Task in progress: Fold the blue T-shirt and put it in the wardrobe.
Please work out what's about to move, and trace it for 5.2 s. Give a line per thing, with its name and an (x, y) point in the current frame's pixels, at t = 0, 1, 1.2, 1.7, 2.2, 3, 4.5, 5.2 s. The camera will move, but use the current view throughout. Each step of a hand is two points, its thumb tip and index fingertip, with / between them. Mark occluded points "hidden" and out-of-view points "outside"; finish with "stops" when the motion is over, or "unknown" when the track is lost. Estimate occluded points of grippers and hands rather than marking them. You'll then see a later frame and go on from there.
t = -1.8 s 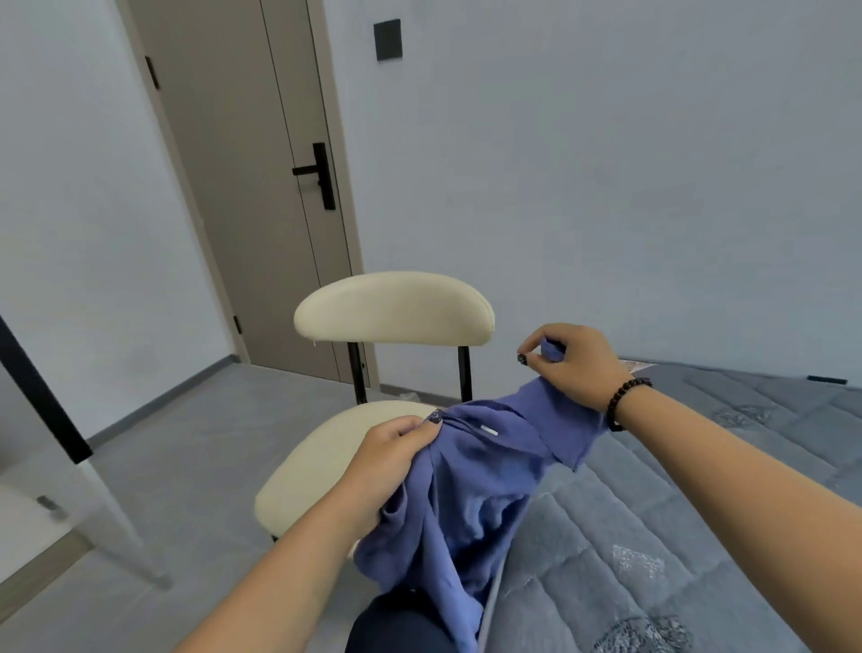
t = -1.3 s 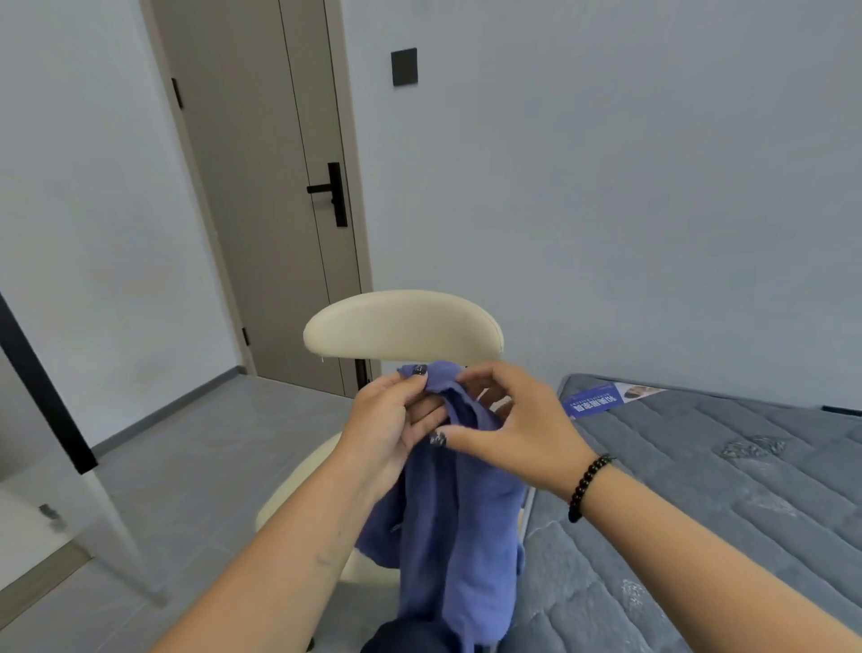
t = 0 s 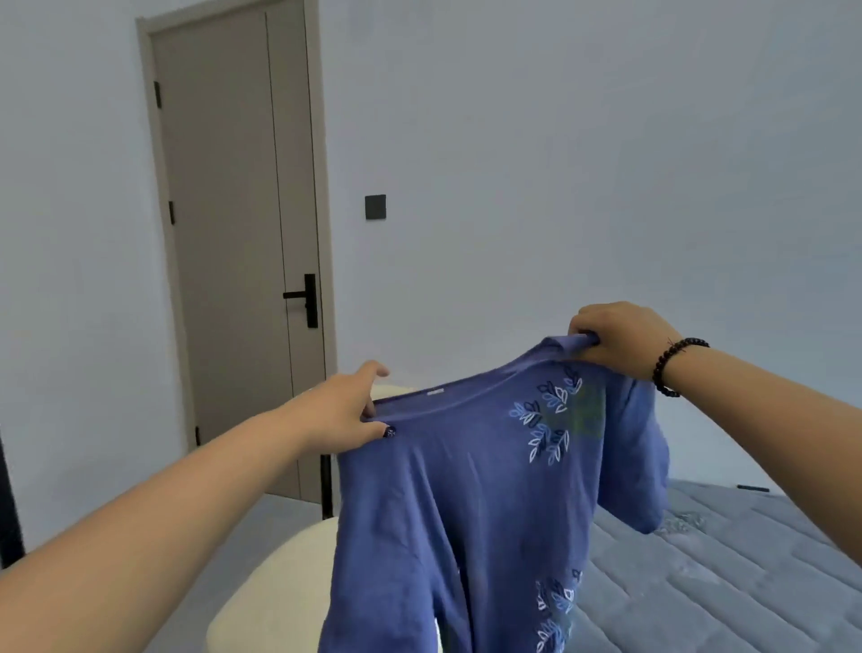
blue T-shirt with leaf print: (485, 512) (760, 569) (798, 630) outside outside outside outside outside
left hand: (391, 426)/(392, 374) (548, 263)/(534, 296) (586, 333)/(559, 347) (538, 466)/(527, 467) (535, 479)/(528, 481) (509, 568)/(502, 573) outside outside
right hand: (570, 348)/(580, 346) outside outside (801, 486)/(809, 499) (679, 502)/(676, 509) (576, 619)/(578, 592) outside outside

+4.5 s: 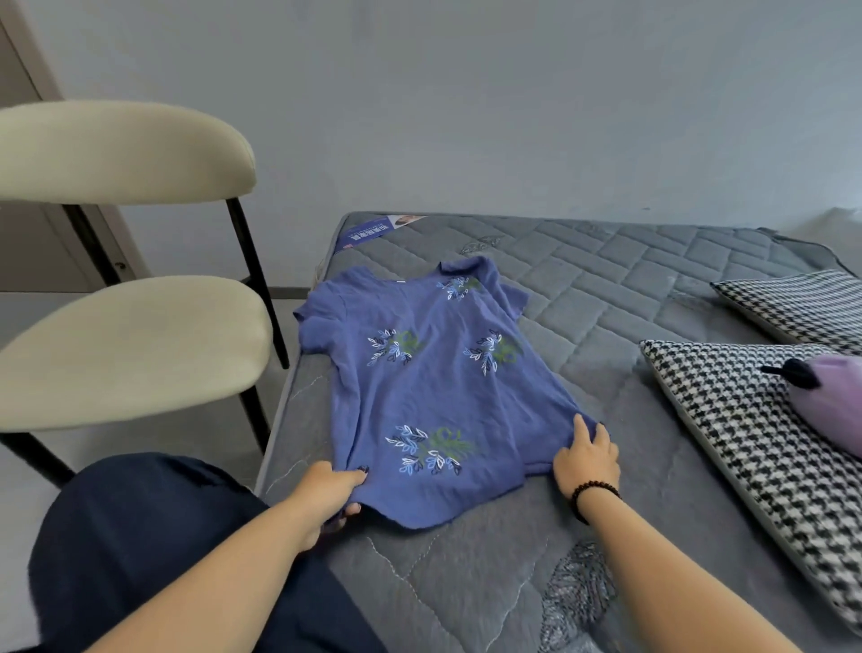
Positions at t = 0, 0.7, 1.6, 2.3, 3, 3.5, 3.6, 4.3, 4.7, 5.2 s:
blue T-shirt with leaf print: (438, 384) (433, 387) (442, 389) (442, 389) (441, 383) (440, 396) (441, 394) (429, 358) (436, 368) (436, 351)
left hand: (365, 471)/(364, 478) (301, 504)/(313, 512) (365, 509)/(364, 511) (382, 519)/(386, 478) (355, 482)/(369, 491) (330, 466)/(357, 466) (329, 441)/(347, 433) (313, 295)/(320, 307) (292, 316)/(291, 311) (370, 297)/(368, 272)
right hand: (567, 452)/(580, 418) (589, 464)/(588, 470) (599, 483)/(605, 484) (542, 503)/(524, 479) (459, 540)/(457, 489) (450, 445)/(432, 448) (430, 426)/(411, 414) (366, 320)/(370, 303) (360, 306)/(353, 298) (426, 306)/(432, 297)

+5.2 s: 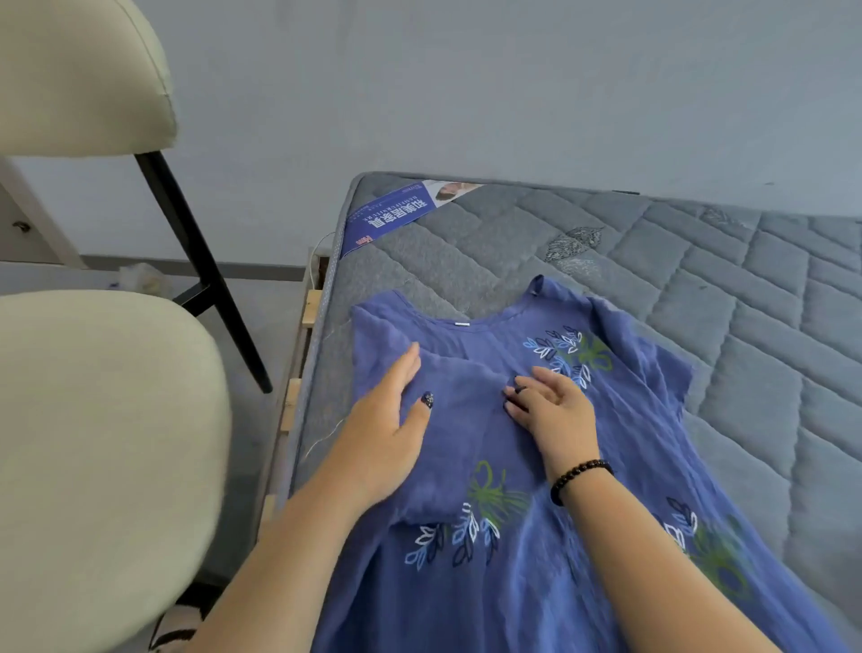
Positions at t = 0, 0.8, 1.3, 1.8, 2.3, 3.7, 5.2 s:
blue T-shirt with leaf print: (552, 505) (557, 505) (552, 506) (556, 491) (516, 466) outside outside
left hand: (428, 394)/(421, 336) (481, 434)/(459, 395) (480, 433)/(459, 394) (441, 366)/(431, 330) (397, 318)/(391, 319) outside (346, 596)/outside
right hand: (521, 391)/(528, 370) (735, 369)/(722, 378) (747, 352)/(745, 353) (643, 319)/(635, 301) (561, 312)/(555, 318) outside (437, 580)/(447, 554)

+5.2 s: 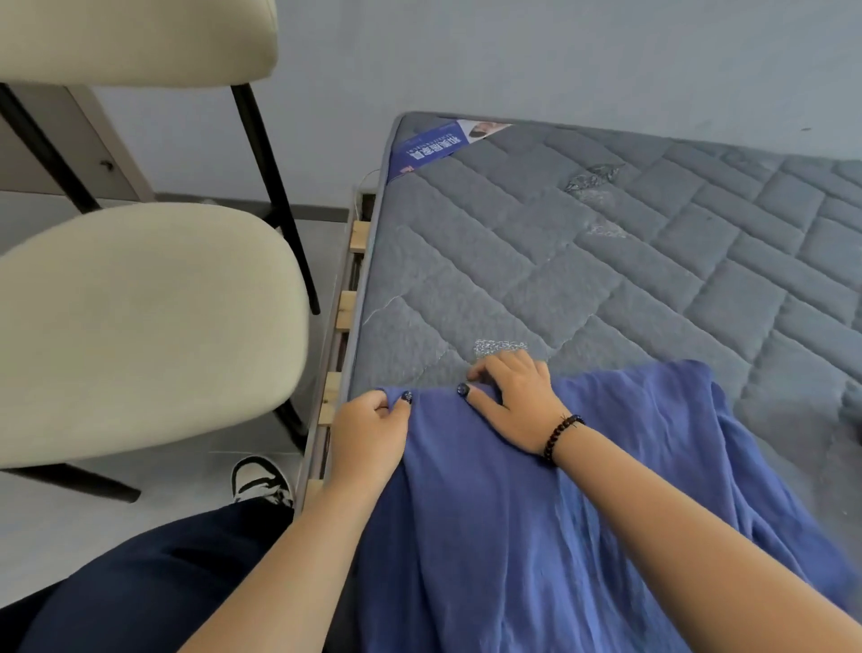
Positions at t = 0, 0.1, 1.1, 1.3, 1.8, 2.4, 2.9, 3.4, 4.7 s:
blue T-shirt with leaf print: (552, 518) (549, 510) (528, 484) (519, 483) (512, 472) (519, 479) (522, 485) (526, 477) (557, 495)
left hand: (401, 396)/(383, 427) (392, 385)/(385, 414) (465, 404)/(420, 352) (614, 492)/(592, 426) (648, 575)/(626, 489) (647, 568)/(628, 485) (649, 578)/(631, 495) (702, 637)/(734, 581) (661, 550)/(684, 499)
right hand: (463, 386)/(471, 384) (464, 386)/(482, 392) (715, 381)/(708, 383) (724, 369)/(719, 374) (672, 367)/(673, 391) (665, 348)/(666, 347) (679, 359)/(686, 360) (707, 357)/(733, 352) (688, 298)/(708, 303)

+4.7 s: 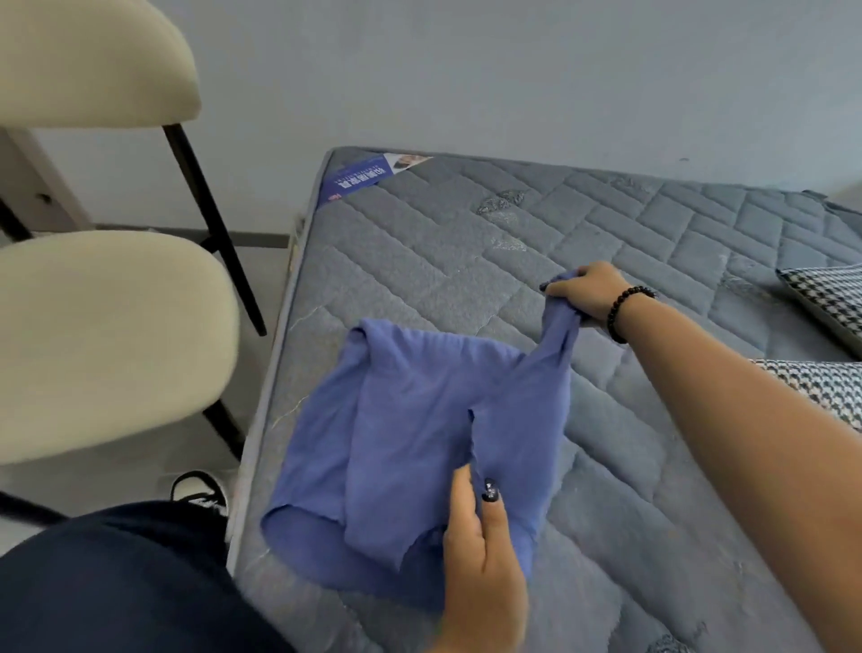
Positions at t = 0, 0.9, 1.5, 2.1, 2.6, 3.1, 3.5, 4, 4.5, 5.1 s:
blue T-shirt with leaf print: (431, 451) (377, 455) (391, 462) (395, 469) (403, 467) (410, 373) (408, 376) stops
left hand: (489, 473)/(494, 427) (252, 486)/(234, 475) (331, 439)/(291, 397) (315, 494)/(316, 495) (328, 483)/(305, 416) (355, 325)/(361, 320) (360, 372)/(337, 356) (328, 360)/(323, 371) (393, 374)/(401, 346) (338, 361)/(301, 340)
right hand: (545, 292)/(557, 295) (371, 309)/(366, 293) (398, 359)/(418, 318) (447, 522)/(464, 489) (487, 519)/(468, 508) (485, 373)/(469, 356) (465, 375)/(477, 374) (485, 373)/(483, 390) (420, 369)/(413, 349) (466, 377)/(488, 376)

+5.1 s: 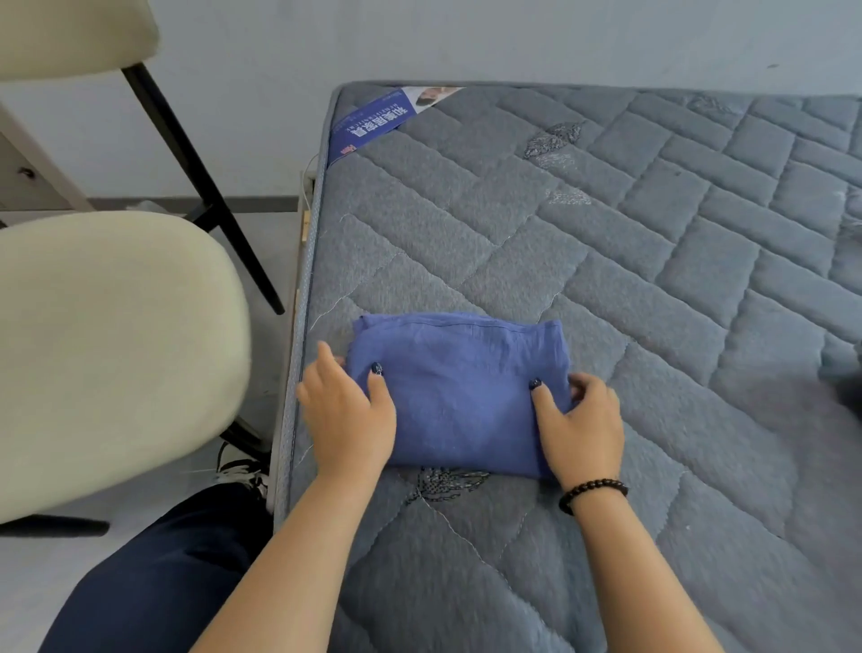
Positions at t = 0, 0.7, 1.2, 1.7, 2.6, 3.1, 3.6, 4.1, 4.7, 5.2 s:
blue T-shirt with leaf print: (461, 394) (421, 442) outside outside hidden hidden hidden hidden hidden hidden
left hand: (374, 371)/(325, 345) (298, 401)/(298, 401) outside outside unknown
right hand: (536, 382)/(562, 377) (501, 392)/(490, 396) (195, 434)/(179, 431) outside unknown

